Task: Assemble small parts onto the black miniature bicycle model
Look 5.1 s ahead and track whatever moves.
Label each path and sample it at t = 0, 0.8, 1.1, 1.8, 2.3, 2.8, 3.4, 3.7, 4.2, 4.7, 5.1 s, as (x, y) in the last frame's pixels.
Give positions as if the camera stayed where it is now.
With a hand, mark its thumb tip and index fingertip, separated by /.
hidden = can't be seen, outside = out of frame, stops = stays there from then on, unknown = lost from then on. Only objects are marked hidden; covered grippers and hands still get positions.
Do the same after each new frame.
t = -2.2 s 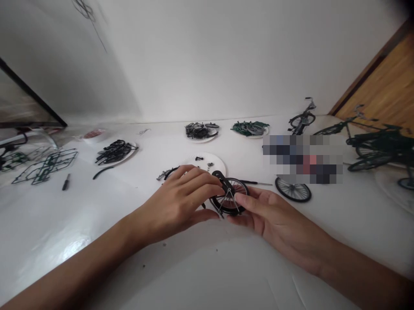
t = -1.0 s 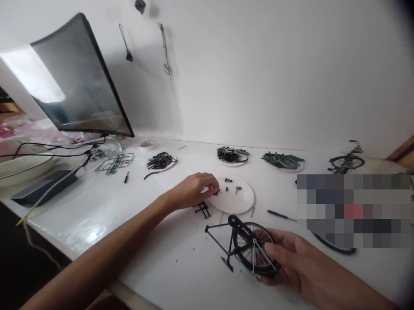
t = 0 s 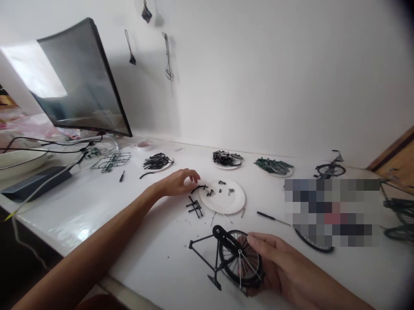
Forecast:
black miniature bicycle model: (231, 257) (232, 257) (232, 260) (236, 244) (237, 236) (235, 236) (239, 243) (240, 244) (240, 243) (239, 241) (237, 236)
silver axle pin: (243, 213) (243, 213) (246, 217) (212, 197) (199, 225) (198, 219) (245, 222) (250, 227) (249, 231) (248, 233) (245, 229)
thin silver fender stay rod: (241, 269) (242, 272) (242, 274) (242, 255) (243, 248) (241, 247) (241, 251) (241, 251) (240, 251) (240, 250) (235, 243)
left hand: (196, 185)/(199, 181) (214, 197)/(222, 191) (244, 213)/(238, 219) (210, 202)/(215, 202) (197, 231)/(198, 235) (188, 220)/(197, 222) (243, 222)/(244, 220) (247, 229)/(251, 227) (248, 233)/(252, 232) (246, 234)/(250, 232) (243, 229)/(247, 228)
right hand: (244, 233)/(236, 243) (243, 236)/(238, 246) (245, 239)/(236, 245) (246, 231)/(237, 233) (248, 225)/(240, 230) (247, 226)/(241, 231) (248, 227)/(240, 226) (248, 227)/(240, 232) (248, 228)/(239, 229) (248, 229)/(240, 234) (248, 228)/(237, 228)

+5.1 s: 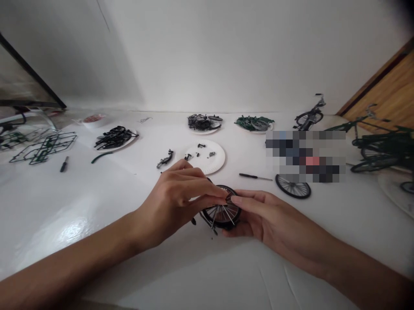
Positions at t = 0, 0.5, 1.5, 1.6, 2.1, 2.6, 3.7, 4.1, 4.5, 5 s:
black miniature bicycle model: (218, 208) (218, 208) (219, 208) (219, 208) (223, 202) (218, 200) (223, 191) stops
silver axle pin: (226, 200) (225, 197) (228, 199) (229, 199) (221, 217) hidden (210, 272) stops
thin silver fender stay rod: (215, 216) (218, 214) (218, 215) (219, 215) (223, 213) (220, 214) (223, 200) (222, 198) (221, 196) (220, 194)
left hand: (224, 199)/(229, 197) (218, 197)/(231, 196) (218, 205)/(235, 201) (219, 206)/(234, 200) (214, 210)/(215, 205) (206, 221)/(209, 228) (213, 205)/(218, 206) (209, 207)/(222, 205) (211, 196)/(217, 198) (212, 196)/(219, 192)
right hand: (230, 195)/(217, 199) (233, 195)/(216, 199) (233, 195)/(216, 198) (233, 194)/(217, 197) (235, 191)/(222, 201) (235, 190)/(223, 199) (235, 186)/(223, 189) (234, 187)/(224, 188) (232, 186)/(222, 187) (233, 187)/(220, 188)

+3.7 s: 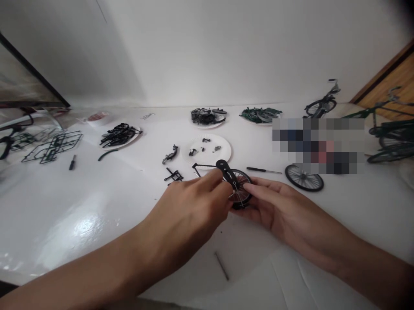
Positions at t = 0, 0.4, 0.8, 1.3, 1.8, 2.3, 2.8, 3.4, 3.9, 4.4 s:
black miniature bicycle model: (232, 185) (233, 184) (232, 185) (231, 186) (229, 185) (230, 184) (237, 174) stops
thin silver fender stay rod: (232, 195) (230, 193) (229, 191) (228, 188) (219, 181) (217, 179) (213, 183) (218, 189) (222, 192) (227, 187)
left hand: (221, 199)/(226, 200) (217, 202)/(230, 199) (218, 191)/(225, 192) (220, 190)/(227, 187) (213, 181)/(219, 183) (213, 180)/(213, 184) (209, 185)/(213, 187) (208, 191)/(215, 193) (216, 194)/(223, 197) (223, 191)/(228, 195)
right hand: (243, 180)/(232, 183) (242, 181)/(232, 181) (241, 180)/(230, 181) (241, 181)/(228, 182) (242, 180)/(227, 180) (243, 180)/(231, 179) (250, 172)/(247, 174) (249, 172)/(243, 174) stops

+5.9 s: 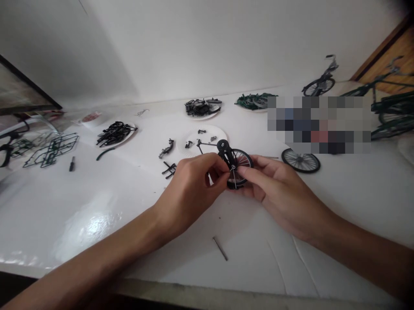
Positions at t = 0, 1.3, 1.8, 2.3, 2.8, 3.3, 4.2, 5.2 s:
silver axle pin: (221, 248) (221, 248) (221, 248) (221, 248) (221, 248) (221, 248) (221, 248) (244, 152)
left hand: (223, 174)/(230, 176) (216, 180)/(221, 181) (225, 171)/(225, 173) (226, 171)/(225, 172) (228, 173)/(226, 178) (228, 175)/(227, 178) (222, 246)/(230, 243) (246, 144)/(248, 140)
right hand: (237, 164)/(231, 164) (241, 160)/(235, 162) (240, 159)/(233, 162) (242, 159)/(236, 162) (241, 159)/(239, 163) (242, 159)/(242, 163) (245, 161)/(242, 162) (243, 160)/(237, 158)

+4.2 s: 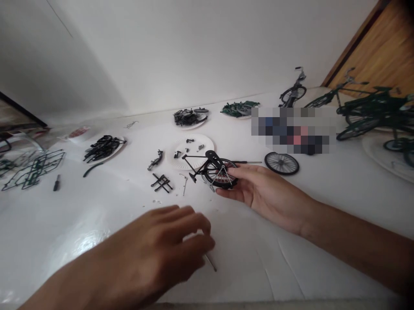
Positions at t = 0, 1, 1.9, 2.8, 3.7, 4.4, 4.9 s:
silver axle pin: (211, 262) (225, 161) (225, 165) (223, 167) (222, 172) (219, 168) (220, 171)
left hand: (207, 257)/(215, 253) (225, 153)/(225, 150) (227, 159)/(227, 158) (226, 160)/(224, 161) (222, 168)/(217, 169) (217, 165)/(214, 160) (216, 168)/(217, 168)
right hand: (227, 169)/(225, 170) (225, 168)/(220, 167) (226, 168)/(221, 168) (225, 169)/(220, 170) (226, 171)/(216, 170) stops

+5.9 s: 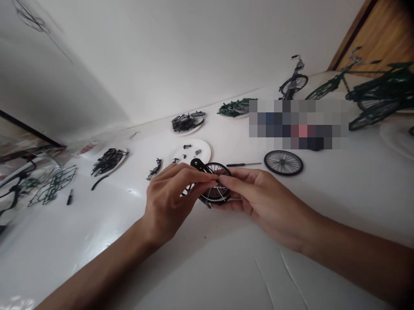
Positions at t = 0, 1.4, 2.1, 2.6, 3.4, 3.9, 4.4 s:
black miniature bicycle model: (210, 182) (203, 174) (200, 184) (191, 172) (202, 177) (204, 181) (204, 185)
silver axle pin: (217, 180) (211, 190) (206, 199) (205, 182) (215, 172) (215, 178) (214, 186)
left hand: (211, 182)/(215, 179) (197, 196)/(196, 159) (200, 196)/(200, 172) (193, 181)/(190, 167) (203, 198)/(203, 170) (203, 204)/(200, 170) (199, 210)/(197, 174)
right hand: (217, 176)/(209, 172) (207, 197)/(203, 176) (213, 201)/(197, 172) (212, 188)/(215, 191) (222, 175)/(214, 184) (228, 182)/(231, 203) (225, 188)/(232, 213)

